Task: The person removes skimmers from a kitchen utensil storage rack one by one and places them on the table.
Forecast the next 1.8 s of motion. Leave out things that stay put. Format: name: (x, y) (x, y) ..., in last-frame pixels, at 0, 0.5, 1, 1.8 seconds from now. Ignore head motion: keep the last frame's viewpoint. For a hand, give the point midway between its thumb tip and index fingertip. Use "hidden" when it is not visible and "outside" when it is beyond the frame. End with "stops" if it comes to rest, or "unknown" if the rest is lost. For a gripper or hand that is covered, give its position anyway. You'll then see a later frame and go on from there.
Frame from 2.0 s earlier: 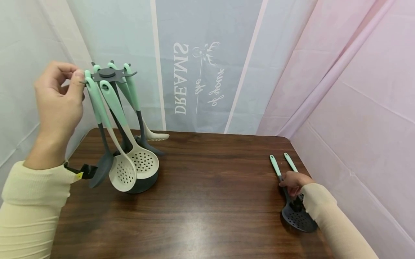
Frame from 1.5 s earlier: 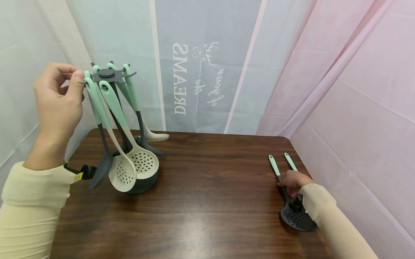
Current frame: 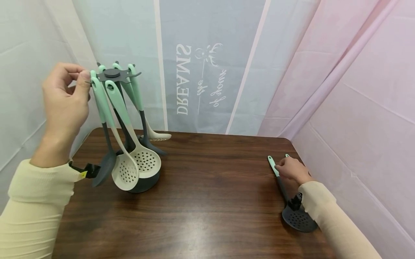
right hand: (283, 173) (272, 167) (268, 165) unknown

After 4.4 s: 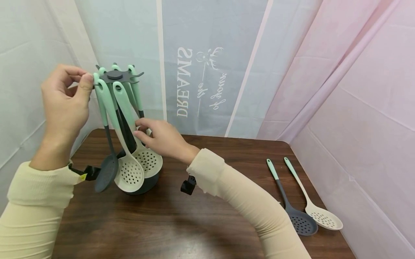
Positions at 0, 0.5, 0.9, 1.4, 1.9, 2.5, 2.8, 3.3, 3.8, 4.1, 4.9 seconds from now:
white skimmer with mint handle: (136, 135) (136, 135) (140, 135) (149, 135) (148, 140) (140, 145) (141, 145) (141, 144) (148, 144) (157, 142) (191, 141)
right hand: (134, 130) (135, 136) (138, 135) (146, 135) (144, 140) (140, 144) (139, 144) (140, 145) (148, 146) (156, 143) (190, 137)

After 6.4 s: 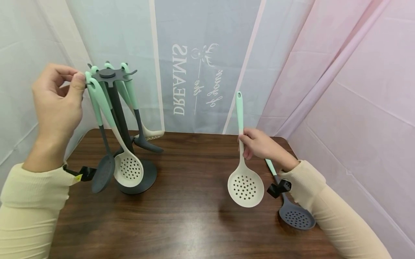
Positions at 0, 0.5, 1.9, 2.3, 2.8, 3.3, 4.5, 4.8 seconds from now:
white skimmer with mint handle: (241, 153) (247, 158) (254, 178) (254, 183) (255, 190) (257, 193) stops
right hand: (243, 140) (247, 146) (253, 166) (254, 172) (255, 179) (256, 182) stops

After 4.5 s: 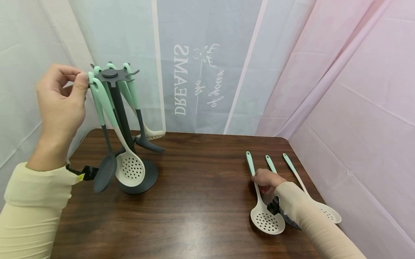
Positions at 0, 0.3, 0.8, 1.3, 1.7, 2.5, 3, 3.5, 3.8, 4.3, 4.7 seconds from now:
left hand: (86, 71) (86, 72) (87, 72) (86, 72) (87, 71) (87, 73) (88, 74) (91, 75) (92, 77) (94, 78) unknown
right hand: (258, 183) (259, 184) (258, 185) (257, 184) (258, 177) (252, 169) (239, 157) (220, 139) (203, 130) (184, 127) unknown

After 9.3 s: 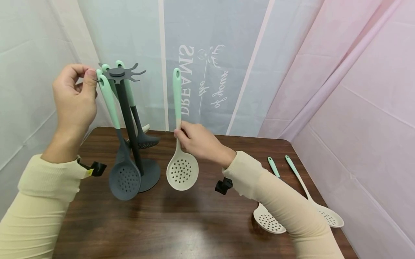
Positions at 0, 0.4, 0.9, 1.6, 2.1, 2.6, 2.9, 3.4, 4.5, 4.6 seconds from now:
white skimmer with mint handle: (178, 132) (191, 134) (207, 141) (222, 155) (226, 169) (227, 181) (228, 184) (230, 189) stops
right hand: (178, 135) (191, 133) (207, 136) (222, 148) (228, 162) (229, 174) (230, 178) (233, 184) (236, 184) (236, 184)

